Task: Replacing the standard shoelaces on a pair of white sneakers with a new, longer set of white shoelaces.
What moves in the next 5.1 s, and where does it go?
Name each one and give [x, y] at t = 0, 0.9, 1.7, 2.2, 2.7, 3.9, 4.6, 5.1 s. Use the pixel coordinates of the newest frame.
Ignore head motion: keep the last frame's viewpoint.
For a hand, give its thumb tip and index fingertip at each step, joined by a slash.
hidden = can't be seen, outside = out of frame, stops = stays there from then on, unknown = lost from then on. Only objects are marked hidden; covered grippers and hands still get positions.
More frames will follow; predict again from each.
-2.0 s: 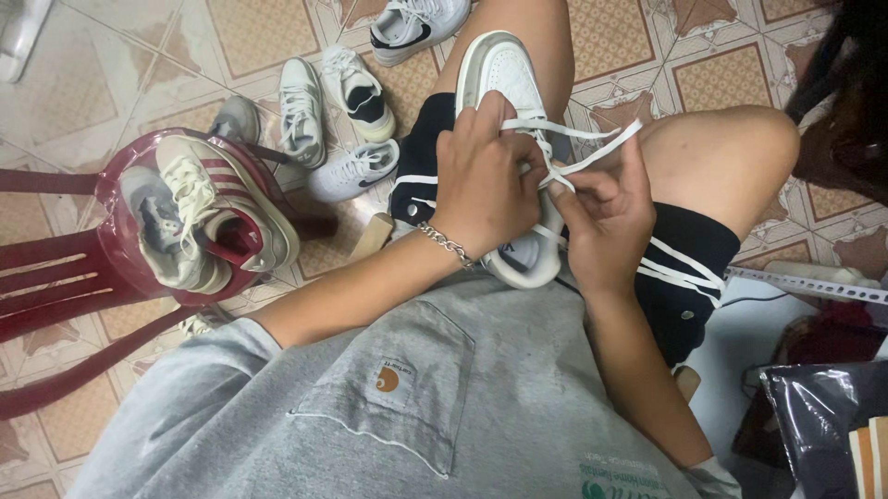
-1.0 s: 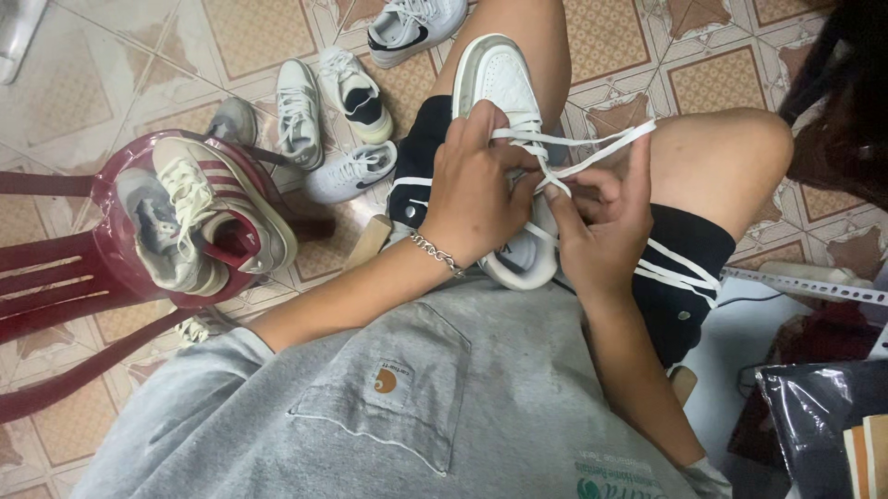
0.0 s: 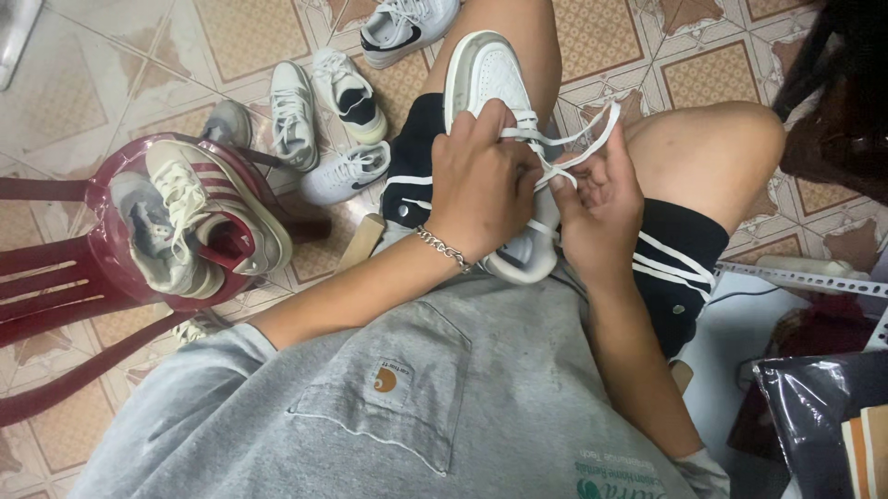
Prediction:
white shoelace: [545, 161] [545, 162] [545, 161] [545, 160] [547, 160] [541, 167] [526, 179] [542, 196]
left hand: [532, 177]/[529, 178] [531, 178]/[527, 177] [534, 177]/[525, 177] [527, 179]/[518, 178] [536, 171]/[528, 163] [514, 182]/[508, 188] [563, 112]/[598, 73] [550, 135]/[575, 129]
right hand: [555, 176]/[617, 117] [549, 170]/[599, 110] [549, 174]/[606, 115] [556, 177]/[646, 119] [553, 179]/[635, 121] [551, 177]/[578, 138] [505, 288]/[502, 287] [786, 424]/[765, 408]

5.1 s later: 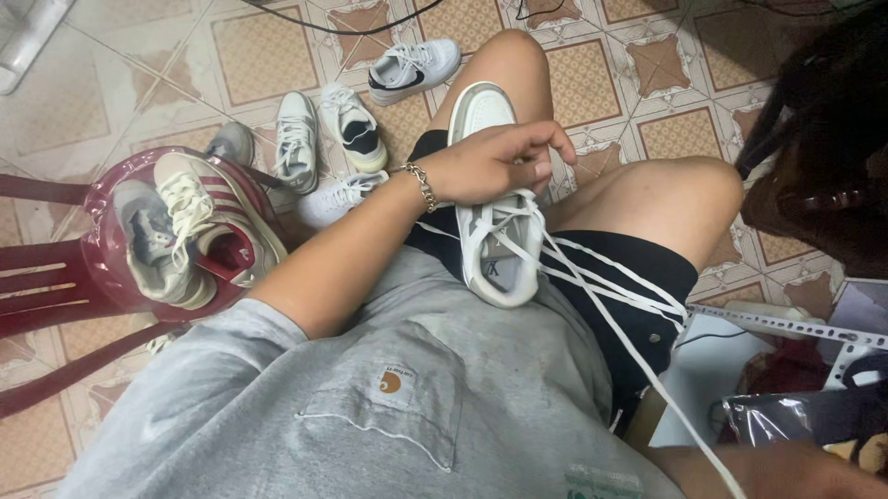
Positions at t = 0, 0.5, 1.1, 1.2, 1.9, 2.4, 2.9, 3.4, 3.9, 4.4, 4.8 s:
white shoelace: [534, 226] [526, 221] [504, 196] [504, 195] [501, 184] [499, 183] [497, 185] [492, 185] stops
left hand: [546, 172]/[567, 168] [523, 152]/[545, 160] [452, 195]/[484, 198] [437, 183]/[462, 183] [476, 204]/[478, 192] [488, 203]/[485, 186] [481, 207]/[478, 202] [475, 218]/[475, 214] [482, 238]/[475, 225] [465, 227]/[464, 226] [472, 228]/[467, 219]
right hand: [753, 454]/[734, 439] [760, 291]/[753, 300] [521, 218]/[521, 200] [543, 211]/[545, 203] [516, 210]/[510, 208] [504, 213]/[499, 208] [503, 212]/[498, 205] [492, 221]/[490, 212] [490, 222]/[485, 208] [478, 223]/[477, 216] [482, 214]/[484, 208]

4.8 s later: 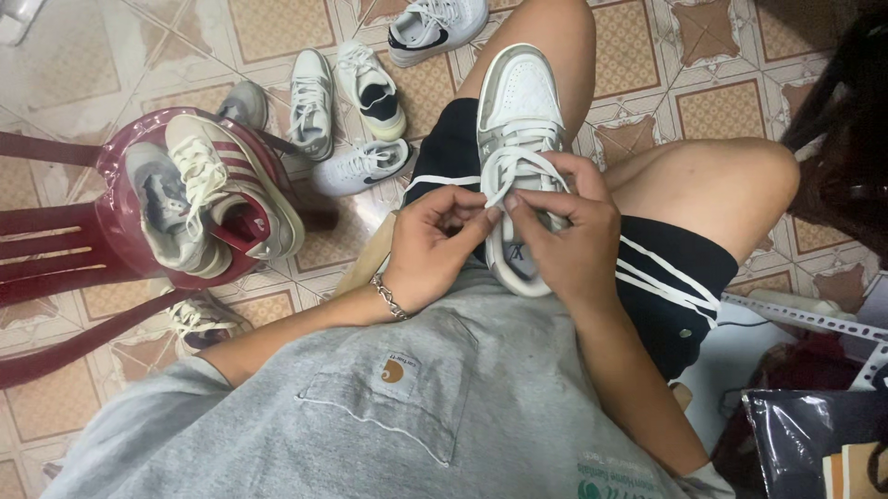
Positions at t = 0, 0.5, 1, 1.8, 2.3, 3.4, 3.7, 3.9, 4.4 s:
left hand: [499, 213]/[493, 202] [498, 216]/[490, 205] [491, 197]/[497, 203] stops
right hand: [511, 198]/[513, 191] [509, 203]/[508, 192] [517, 199]/[515, 185] [510, 194]/[515, 196] [509, 194]/[515, 200] [517, 197]/[523, 200] [520, 198]/[524, 200] [527, 198]/[531, 199] [520, 197]/[523, 200]

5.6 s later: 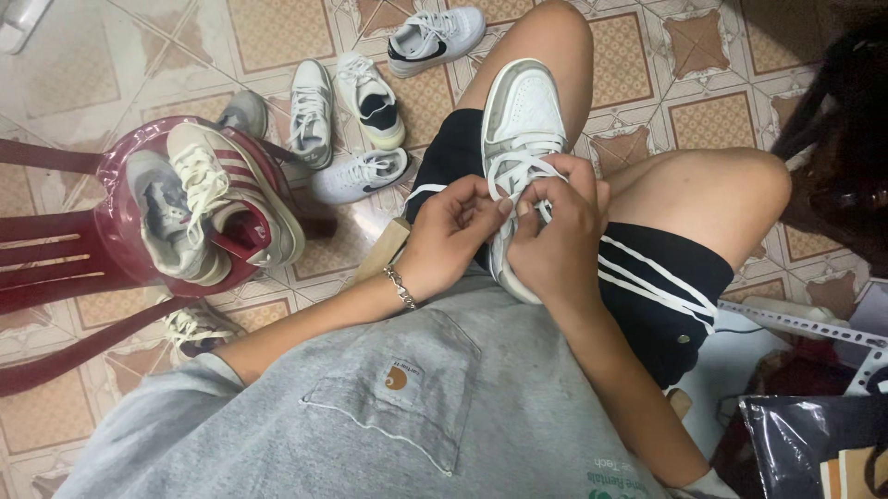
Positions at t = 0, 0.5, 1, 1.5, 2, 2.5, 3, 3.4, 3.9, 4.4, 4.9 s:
right hand: [525, 209]/[527, 210] [529, 209]/[531, 211] [525, 194]/[530, 195] [516, 201]/[524, 201] [515, 195]/[525, 204] [515, 197]/[523, 207] [511, 193]/[522, 205] [520, 202]/[527, 206] [518, 210]/[523, 207] [522, 207]/[519, 212] [535, 218]/[540, 220]

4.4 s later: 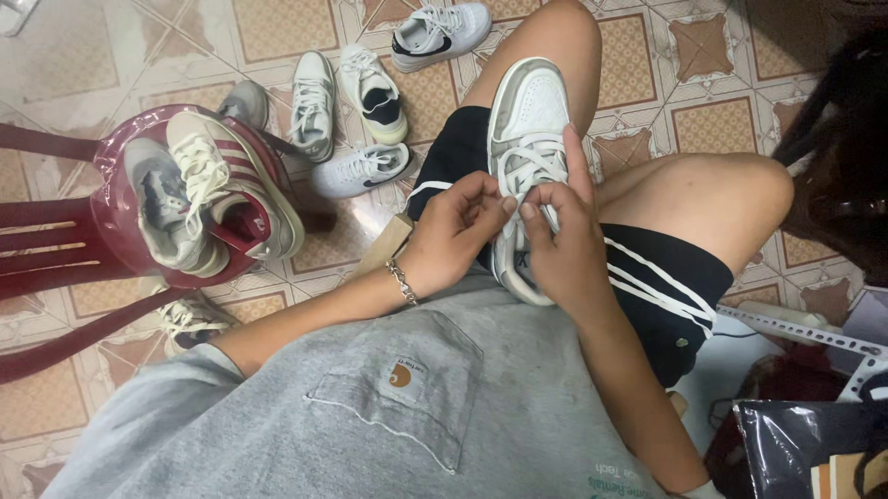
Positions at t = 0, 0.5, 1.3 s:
white shoelace: [529, 173] [533, 178] [542, 214]
left hand: [507, 205]/[507, 207] [509, 206]/[513, 190] [498, 213]/[501, 211]
right hand: [527, 205]/[524, 210] [540, 217]/[545, 218] [859, 373]/[887, 364]

